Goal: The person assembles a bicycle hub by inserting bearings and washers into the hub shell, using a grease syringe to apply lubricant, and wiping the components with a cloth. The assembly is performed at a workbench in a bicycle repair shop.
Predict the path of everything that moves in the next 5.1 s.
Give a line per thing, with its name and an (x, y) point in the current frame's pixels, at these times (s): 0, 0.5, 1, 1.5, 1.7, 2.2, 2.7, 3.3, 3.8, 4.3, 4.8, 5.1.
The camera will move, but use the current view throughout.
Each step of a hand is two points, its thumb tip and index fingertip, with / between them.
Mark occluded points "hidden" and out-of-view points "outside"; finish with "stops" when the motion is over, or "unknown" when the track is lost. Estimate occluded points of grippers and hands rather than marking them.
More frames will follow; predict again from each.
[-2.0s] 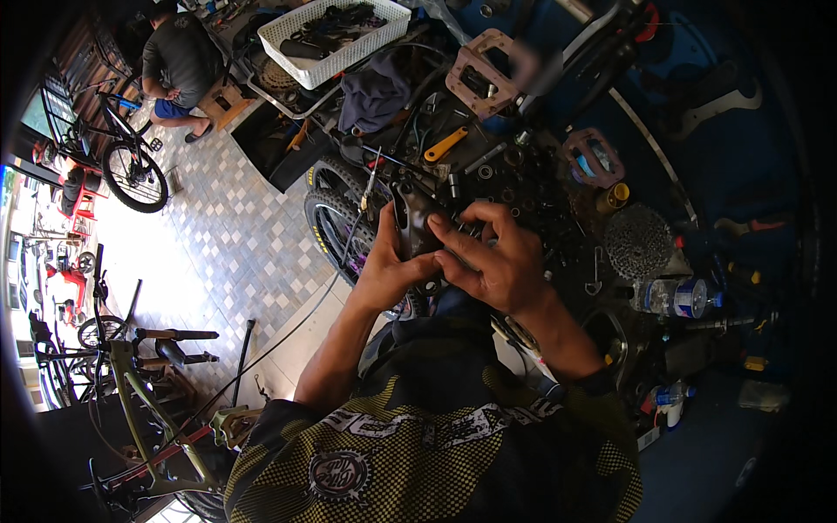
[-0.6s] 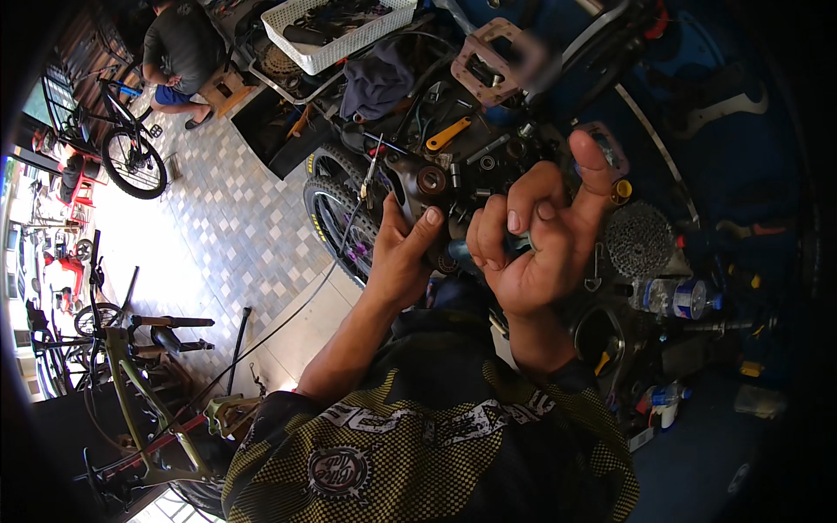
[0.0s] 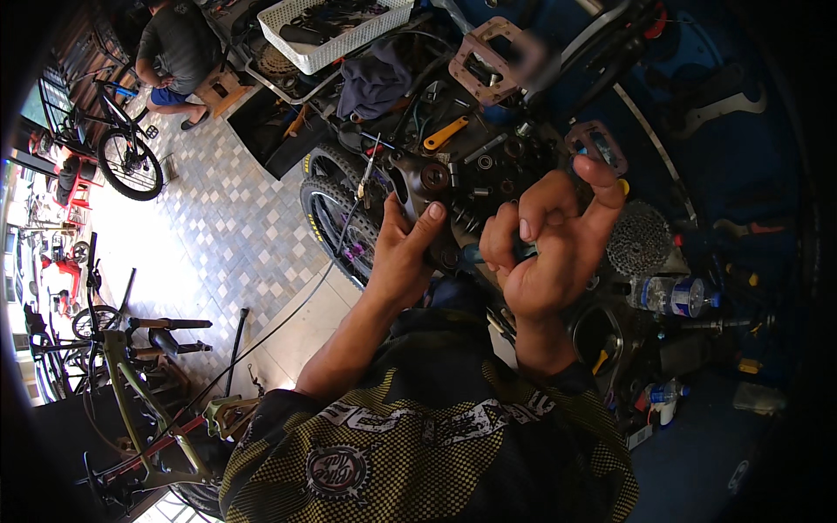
dark metal linkage with bearings: (426, 203) (430, 199) (428, 194) (383, 208) (382, 219) (402, 230) (417, 209) (414, 205) (412, 203) (418, 200) stops
left hand: (429, 202)/(429, 184) (437, 203)/(434, 184) (429, 196)/(429, 179) (377, 201)/(392, 194) (379, 216)/(386, 206) (396, 224)/(403, 212) (415, 206)/(415, 196) (417, 204)/(414, 191) (414, 203)/(415, 195) (426, 207)/(415, 184) (416, 205)/(413, 186) (425, 211)/(412, 189)
right hand: (540, 222)/(578, 142) (520, 219)/(543, 150) (532, 211)/(551, 153) (603, 233)/(604, 205) (558, 207)/(556, 196) (516, 204)/(519, 199) (454, 257)/(454, 249) (444, 268)/(439, 253) (445, 262)/(437, 248) (441, 270)/(431, 262) (442, 262)/(434, 252) (440, 276)/(438, 258)

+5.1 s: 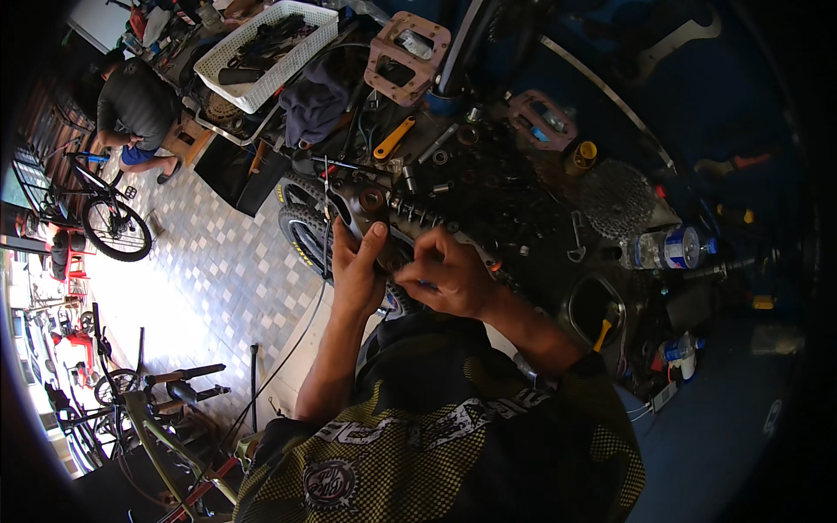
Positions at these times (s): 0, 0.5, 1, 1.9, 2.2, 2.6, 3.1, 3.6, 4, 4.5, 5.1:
dark metal linkage with bearings: (371, 220) (406, 227) (511, 155) hidden hidden hidden hidden hidden hidden hidden hidden
blue grease syringe: hidden hidden hidden hidden hidden (594, 243) (504, 262) hidden hidden hidden hidden
coil spring shock absorber: (411, 214) (411, 214) (411, 214) (411, 212) (409, 207) (399, 197) (377, 206) (382, 252) (405, 245) (393, 247) (375, 242)
left hand: (376, 225)/(364, 204) (420, 240)/(392, 204) (383, 306)/(369, 284) (418, 223)/(432, 204) (413, 220)/(431, 200) (406, 213)/(423, 186) (378, 180)/(366, 160) (348, 208)/(352, 206) (332, 236)/(349, 180) (301, 230)/(350, 199) (336, 204)/(358, 201)
right hand: (406, 285)/(397, 269) (433, 237)/(438, 222) (511, 159)/(517, 153) (574, 218)/(583, 172) (602, 237)/(626, 194) (593, 249)/(599, 205) (482, 272)/(489, 226) (401, 313)/(414, 254) (442, 303)/(419, 258) (425, 300)/(413, 266) (425, 302)/(431, 272)

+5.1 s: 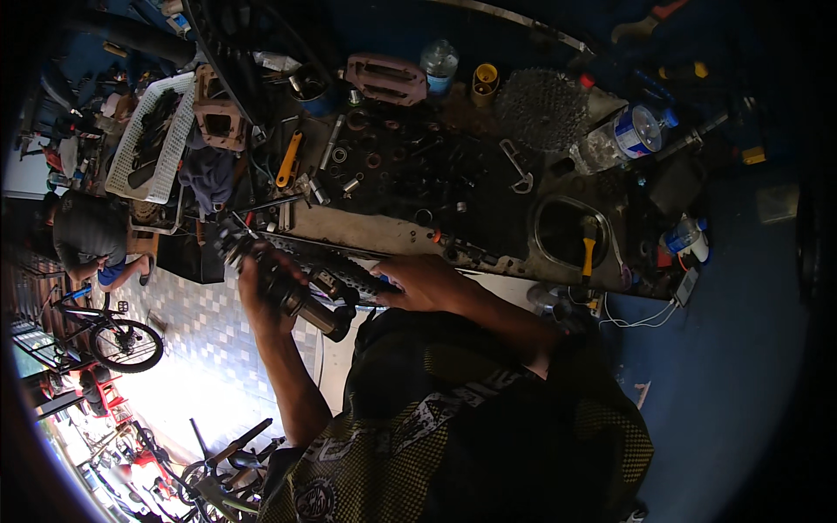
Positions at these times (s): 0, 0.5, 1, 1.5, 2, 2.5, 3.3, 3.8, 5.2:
coil spring shock absorber: (290, 278) (298, 195) (301, 184) (296, 181) stops
yellow-handled brush: (588, 251) (588, 251) (588, 251) (588, 251) (604, 244) (632, 231) (628, 241) stops
left hand: (247, 260)/(268, 244) (313, 194)/(286, 174) (325, 172)/(297, 161) (330, 178)/(300, 158) (558, 249)/(557, 217) (589, 277)/(583, 234) (546, 276)/(536, 240) (580, 284)/(557, 238) (544, 273)/(546, 263)
right hand: (380, 303)/(376, 270) (400, 267)/(376, 237) (372, 247)/(346, 225) (517, 255)/(522, 230) (599, 263)/(607, 249) (631, 241)/(631, 230) (621, 249)/(622, 236) (627, 245)/(628, 232) (624, 241)/(624, 228)

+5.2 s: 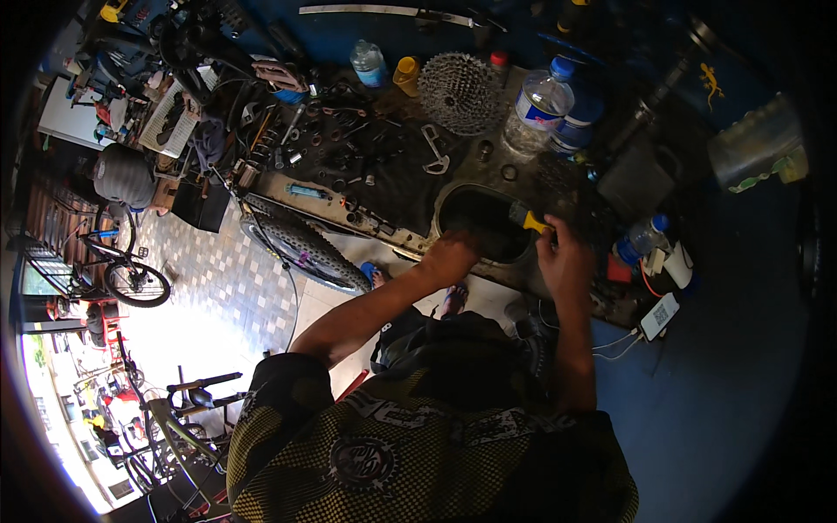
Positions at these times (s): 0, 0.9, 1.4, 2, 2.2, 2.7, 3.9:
yellow-handled brush: (531, 221) (532, 219) (534, 221) (529, 219) (528, 220) (528, 219) (499, 225)
left hand: (467, 262)/(472, 254) (518, 269)/(512, 224) (524, 284)/(522, 235) (502, 283)/(499, 243) (495, 278)/(487, 241) (521, 253)/(500, 204) (495, 220)/(494, 193)
right hand: (544, 232)/(547, 217) (547, 230)/(549, 215) (552, 229)/(554, 214) (546, 227)/(547, 211) (545, 226)/(546, 212) (547, 225)/(546, 211) (530, 244)/(536, 230)

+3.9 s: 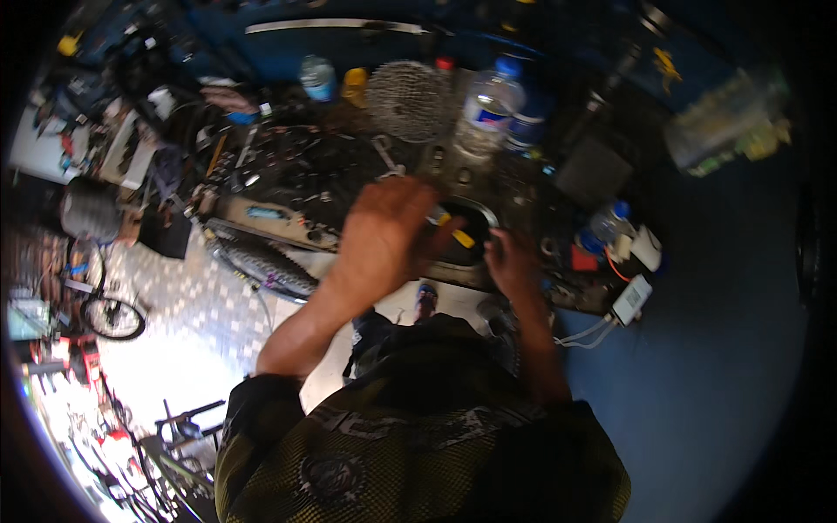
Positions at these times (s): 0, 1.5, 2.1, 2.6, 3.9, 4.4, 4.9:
dark grey cloth: (167, 170) (167, 189) (177, 219) (159, 211) (150, 152) stops
left hand: (451, 228)/(447, 201) (151, 186)/(151, 183) (171, 221)/(189, 226) (144, 205)/(149, 196) (220, 175)/(218, 168) (287, 192)/(295, 185) (275, 191)/(277, 184)
right hand: (491, 245)/(496, 231) (200, 230)/(201, 189) (174, 193)/(183, 204) (218, 188)/(224, 161) (313, 155)/(314, 150) stops

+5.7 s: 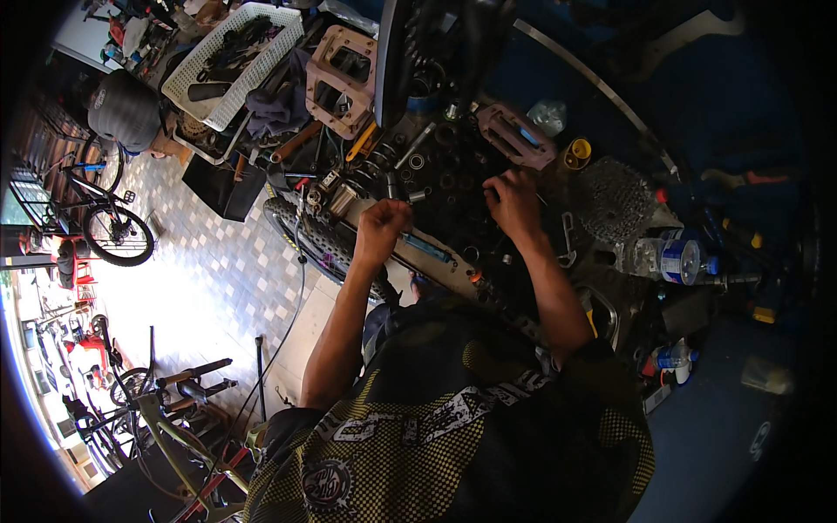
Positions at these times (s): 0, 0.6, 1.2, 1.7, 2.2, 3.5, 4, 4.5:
dark grey cloth: (279, 105) (279, 105) (279, 105) (250, 107) (304, 265) (371, 266) (342, 251) (345, 267)
left hand: (405, 212)/(408, 210) (408, 217)/(415, 214) (337, 157)/(334, 150) (219, 111)/(233, 103) (302, 236)/(308, 227) (347, 247)/(373, 242) (319, 254)/(369, 223) (328, 256)/(372, 232)
right hand: (488, 192)/(488, 186) (477, 195)/(479, 189) (432, 211)/(435, 208) (404, 227)/(407, 221) (317, 249)/(318, 238) (408, 241)/(401, 229) (373, 259)/(367, 238) (368, 269)/(361, 254)

